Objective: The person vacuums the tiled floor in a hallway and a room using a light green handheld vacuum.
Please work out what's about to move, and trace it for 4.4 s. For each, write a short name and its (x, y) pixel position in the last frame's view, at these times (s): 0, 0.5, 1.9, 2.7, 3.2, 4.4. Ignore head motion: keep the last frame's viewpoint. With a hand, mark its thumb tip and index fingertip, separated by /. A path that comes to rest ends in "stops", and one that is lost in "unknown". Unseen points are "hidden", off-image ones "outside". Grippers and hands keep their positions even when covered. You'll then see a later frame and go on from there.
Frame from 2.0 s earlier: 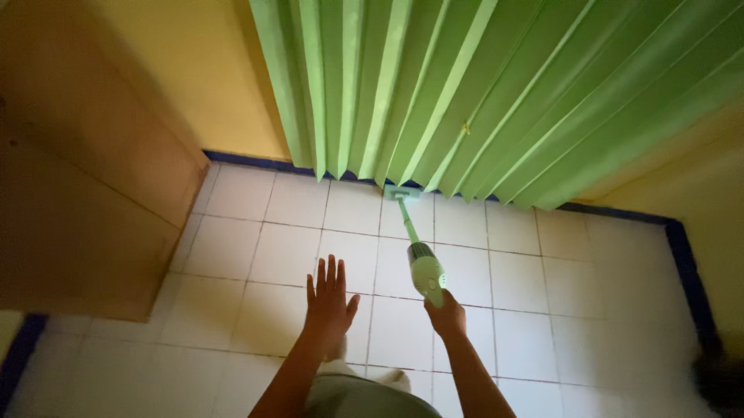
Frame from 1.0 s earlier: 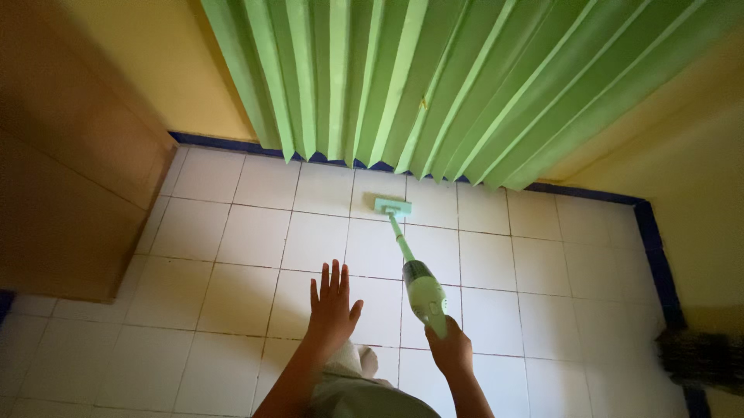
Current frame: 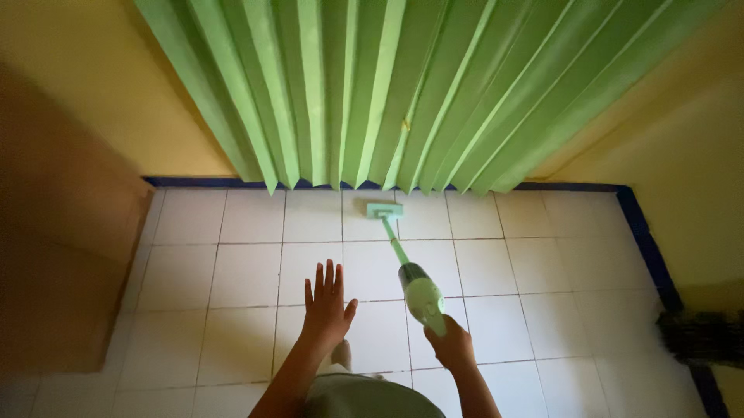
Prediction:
light green handheld stick vacuum: (416, 282) (414, 266) (504, 303) (496, 281) (499, 258) (560, 297)
left hand: (355, 300)/(336, 266) (355, 307)/(335, 273) (460, 348)/(439, 312) (449, 291)/(432, 257) (446, 287)/(427, 255) (542, 344)/(516, 315)
right hand: (425, 328)/(436, 318) (421, 308)/(432, 300) (519, 351)/(524, 341) (510, 329)/(518, 320) (515, 300)/(522, 290) (586, 339)/(587, 332)

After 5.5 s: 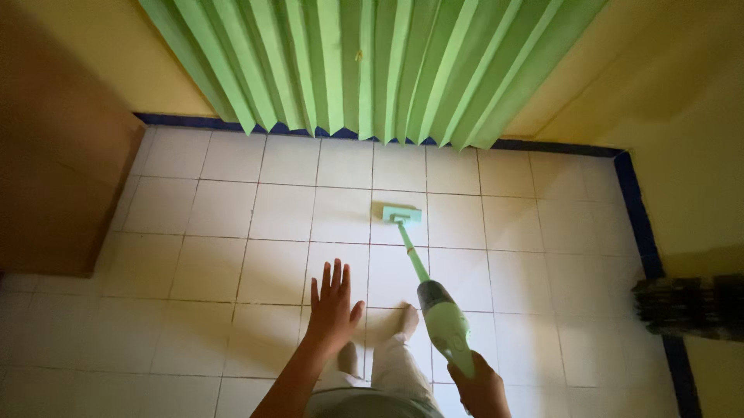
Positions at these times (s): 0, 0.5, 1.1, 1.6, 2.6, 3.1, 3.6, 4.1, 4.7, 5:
light green handheld stick vacuum: (438, 303) (420, 296) (482, 391) (485, 389) (452, 324) (465, 392) (431, 328) (396, 283) (368, 288) (353, 273)
left hand: (361, 304)/(343, 266) (343, 345)/(323, 306) outside/(397, 379) outside/(410, 387) (397, 373)/(374, 335) outside/(394, 383) (388, 397)/(361, 359) (347, 339)/(320, 304) (322, 318)/(297, 284) (309, 324)/(281, 292)
right hand: (451, 366)/(460, 353) (425, 349)/(434, 340) outside outside (461, 380)/(472, 365) outside (447, 383)/(454, 369) (402, 329)/(411, 318) (383, 340)/(394, 324) (364, 321)/(373, 309)

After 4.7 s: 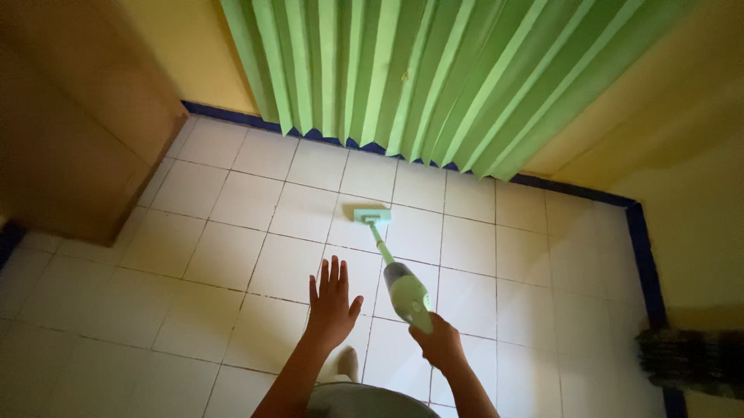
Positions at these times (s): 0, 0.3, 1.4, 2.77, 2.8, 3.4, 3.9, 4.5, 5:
light green handheld stick vacuum: (401, 280) (388, 265) (419, 378) (333, 301) (331, 305) (311, 294) (307, 238) (304, 245) (289, 295)
left hand: (360, 298)/(341, 263) (348, 301)/(327, 267) outside/(349, 389) (277, 352)/(246, 323) (276, 353)/(245, 323) (266, 341)/(234, 312) (265, 301)/(229, 280) (261, 306)/(223, 288) (250, 344)/(211, 324)
right hand: (412, 329)/(421, 318) (394, 311)/(401, 303) outside/(452, 416) (351, 348)/(360, 338) (352, 353)/(361, 340) (331, 340)/(342, 325) (328, 274)/(335, 272) (329, 282)/(336, 273) (321, 340)/(331, 318)

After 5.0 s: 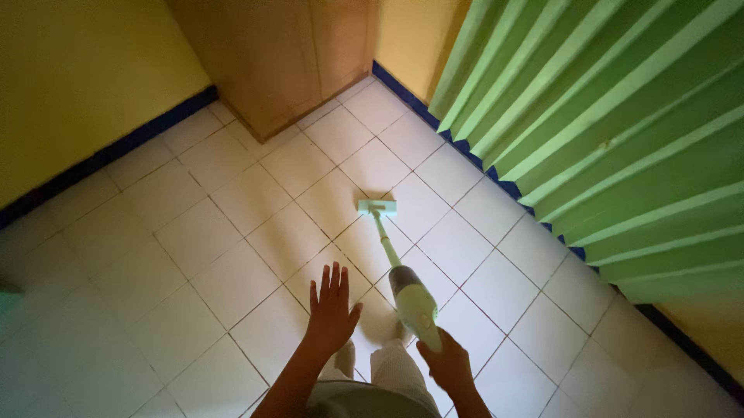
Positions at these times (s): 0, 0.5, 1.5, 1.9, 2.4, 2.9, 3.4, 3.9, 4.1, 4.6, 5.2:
light green handheld stick vacuum: (408, 286) (403, 245) (371, 233) (362, 226) (374, 280) (415, 343) outside (449, 388) (433, 374) outside outside
left hand: (360, 306)/(342, 269) (354, 291)/(331, 259) (329, 286)/(304, 255) (313, 289)/(286, 261) (317, 314)/(293, 280) (363, 361)/(342, 324) outside/(385, 405) outside/(362, 389) (356, 415)/(344, 369) outside/(363, 369) outside/(375, 388)
right hand: (417, 344)/(429, 330) (413, 290)/(421, 282) (387, 276)/(397, 265) (374, 266)/(382, 258) (391, 333)/(402, 319) (432, 410)/(443, 390) outside outside outside outside outside

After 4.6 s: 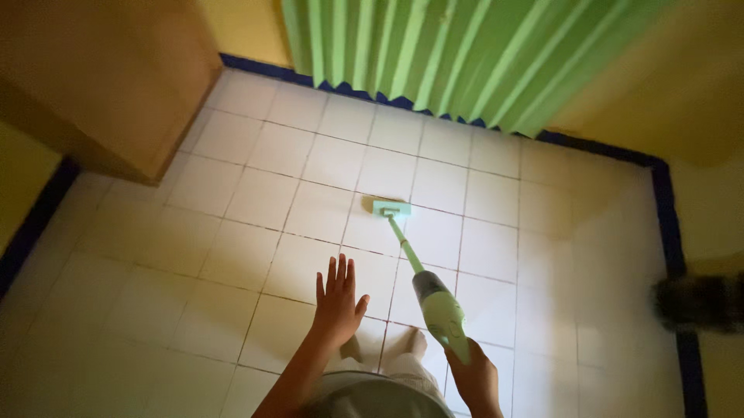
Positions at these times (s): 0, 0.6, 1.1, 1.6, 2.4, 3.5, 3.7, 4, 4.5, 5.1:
light green handheld stick vacuum: (434, 293) (446, 269) (508, 326) (553, 334) (553, 235) (600, 163) (603, 155) (605, 143) (598, 141) (598, 137)
left hand: (366, 297)/(348, 261) (380, 304)/(365, 266) (449, 329)/(437, 288) (501, 346)/(492, 304) (507, 225)/(502, 190) (577, 169)/(561, 141) (583, 170)/(566, 142) (589, 164)/(572, 135) (589, 134)/(575, 107) (586, 127)/(575, 100)
right hand: (447, 348)/(458, 338) (449, 314)/(461, 312) (514, 381)/(527, 379) (556, 389)/(566, 389) (545, 272)/(556, 270) (604, 194)/(609, 189) (608, 184)/(612, 180) (607, 171)/(609, 172) (604, 173)/(609, 171) (601, 167)/(608, 166)

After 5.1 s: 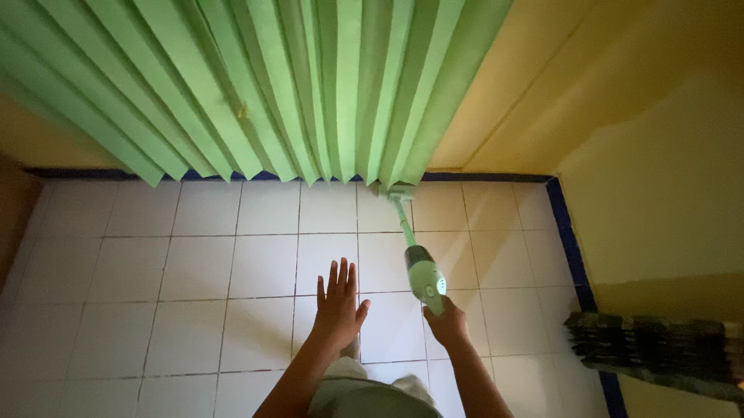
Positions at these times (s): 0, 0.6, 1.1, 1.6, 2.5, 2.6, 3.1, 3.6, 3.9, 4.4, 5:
light green handheld stick vacuum: (420, 262) (494, 337) (523, 347) (511, 287) (535, 281) (550, 297) (593, 335) (570, 279) (555, 254) (571, 260) (660, 316)
left hand: (367, 302)/(350, 265) (450, 362)/(430, 323) (479, 390)/(457, 350) (479, 337)/(457, 300) (517, 340)/(492, 305) (533, 352)/(509, 318) (568, 376)/(542, 340) (556, 329)/(531, 294) (546, 296)/(524, 263) (552, 292)/(531, 258) (630, 333)/(605, 299)
right hand: (424, 308)/(437, 296) (510, 399)/(520, 380) (541, 405)/(547, 393) (524, 333)/(534, 323) (552, 325)/(558, 313) (572, 344)/(578, 332) (622, 391)/(626, 378) (588, 324)/(594, 313) (569, 294)/(578, 284) (589, 302)/(597, 291) (692, 365)/(697, 353)

